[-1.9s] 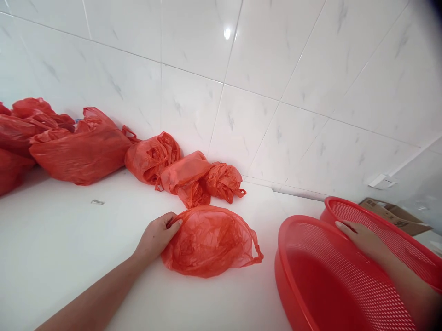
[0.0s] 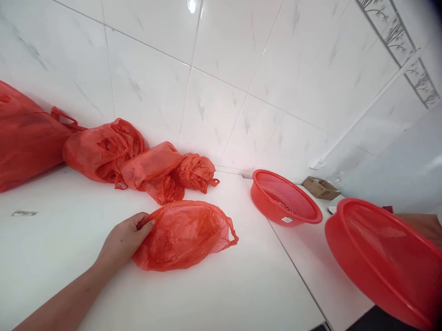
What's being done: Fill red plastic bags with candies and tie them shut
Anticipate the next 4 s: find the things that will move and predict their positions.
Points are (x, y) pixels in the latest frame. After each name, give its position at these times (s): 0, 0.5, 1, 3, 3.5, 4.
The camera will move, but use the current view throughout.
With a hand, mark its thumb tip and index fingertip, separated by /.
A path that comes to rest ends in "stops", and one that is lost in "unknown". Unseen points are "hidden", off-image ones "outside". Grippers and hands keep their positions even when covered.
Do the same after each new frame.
red plastic bag: hidden (184, 235) (183, 235) (177, 228) (178, 230) (179, 232)
red colander basket with white label: (285, 200) (285, 200) hidden hidden (284, 244) (284, 244)
red and white candy packets: (283, 207) (283, 207) (283, 207) hidden hidden (247, 204)

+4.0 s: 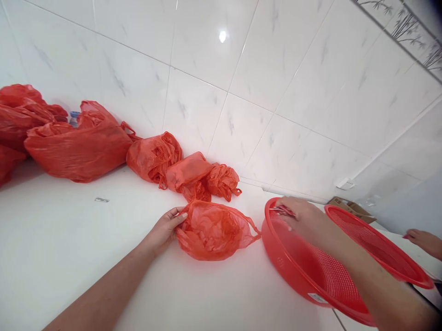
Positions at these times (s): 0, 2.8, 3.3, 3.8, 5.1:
red plastic bag: (213, 231) (212, 230) (213, 230) (212, 231) (209, 239)
red and white candy packets: (285, 211) (200, 231) stops
small orange wrapped candy: hidden hidden (283, 231) (277, 262) (217, 231)
left hand: (190, 214)/(191, 211) (189, 215)/(191, 213) (189, 215)/(190, 212) (189, 216)/(191, 213) (174, 256)/(179, 255)
right hand: (286, 215)/(285, 219) (279, 247)/(276, 246) (286, 230)/(294, 234) (281, 269)/(283, 267) (257, 230)/(262, 240)

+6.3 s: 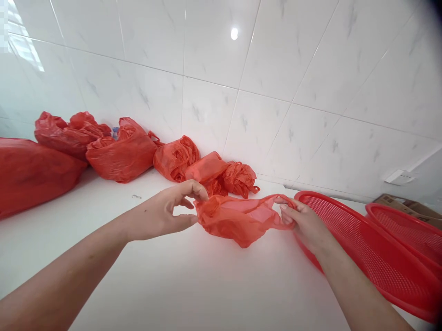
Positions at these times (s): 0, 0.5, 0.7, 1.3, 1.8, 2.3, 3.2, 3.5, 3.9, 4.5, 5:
red plastic bag: (238, 219) (233, 208) (233, 205) (229, 209) (227, 210) (228, 205) (224, 237) (222, 235) (222, 236) (224, 235) (227, 227)
left hand: (193, 207)/(205, 198) (204, 209)/(205, 201) (210, 205)/(214, 204) (197, 205)/(199, 197) (221, 181)/(221, 183) (209, 177)/(205, 181) (219, 206)/(230, 203) (215, 202)/(218, 205) (212, 205)/(213, 206) (213, 211)/(218, 211) (208, 207)/(212, 209)
right hand: (280, 202)/(275, 199) (267, 220)/(269, 213) (249, 224)/(254, 213) (262, 217)/(264, 208) (251, 184)/(251, 186) (249, 176)/(245, 176) (226, 203)/(228, 199) (233, 199)/(229, 202) (225, 202)/(222, 214) (227, 208)/(219, 202) (240, 195)/(237, 190)

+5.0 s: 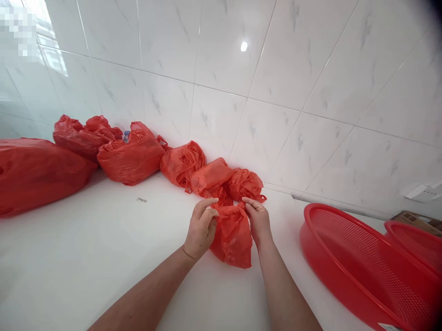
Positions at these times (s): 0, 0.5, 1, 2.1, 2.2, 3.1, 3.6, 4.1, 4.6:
red plastic bag: (231, 238) (237, 243) (233, 245) (231, 245) (230, 241) (232, 252) (234, 254) (232, 257) (234, 252)
left hand: (212, 216)/(217, 219) (234, 233)/(235, 241) (224, 226)/(222, 211) (225, 223)/(224, 236) (221, 220)/(224, 227) (241, 251)/(248, 251) (246, 255)/(245, 256) (249, 261)/(249, 262) (246, 255)/(246, 258)
right hand: (246, 204)/(243, 199) (253, 212)/(246, 209) (251, 211)/(249, 209) (241, 240)/(238, 236) (246, 234)/(242, 236) (233, 224)/(238, 230) (241, 220)/(243, 224) (233, 228)/(235, 232) (248, 216)/(247, 222)

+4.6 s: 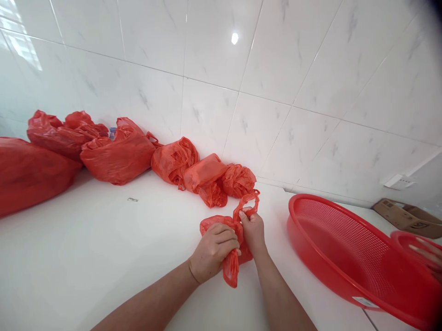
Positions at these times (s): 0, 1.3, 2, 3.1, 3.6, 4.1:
red plastic bag: (229, 246) (120, 213) (98, 222) stops
crumpled red plastic bag: (213, 195) (213, 195) (219, 203) (240, 233) (239, 232) (255, 254)
left hand: (240, 248)/(240, 251) (119, 200)/(117, 190) (217, 215)/(215, 189) (232, 249)/(233, 249) (227, 241)/(235, 233) (240, 245)/(232, 223)
right hand: (241, 211)/(240, 216) (229, 213)/(227, 217) (227, 220)/(219, 216) (258, 226)/(264, 229) (248, 238)/(236, 224) (251, 227)/(252, 238)

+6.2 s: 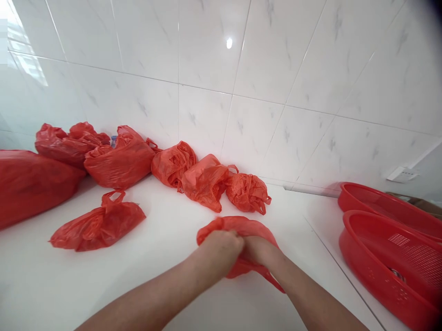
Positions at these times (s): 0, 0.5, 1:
left hand: (229, 260)/(234, 259) (200, 237)/(213, 235) unknown

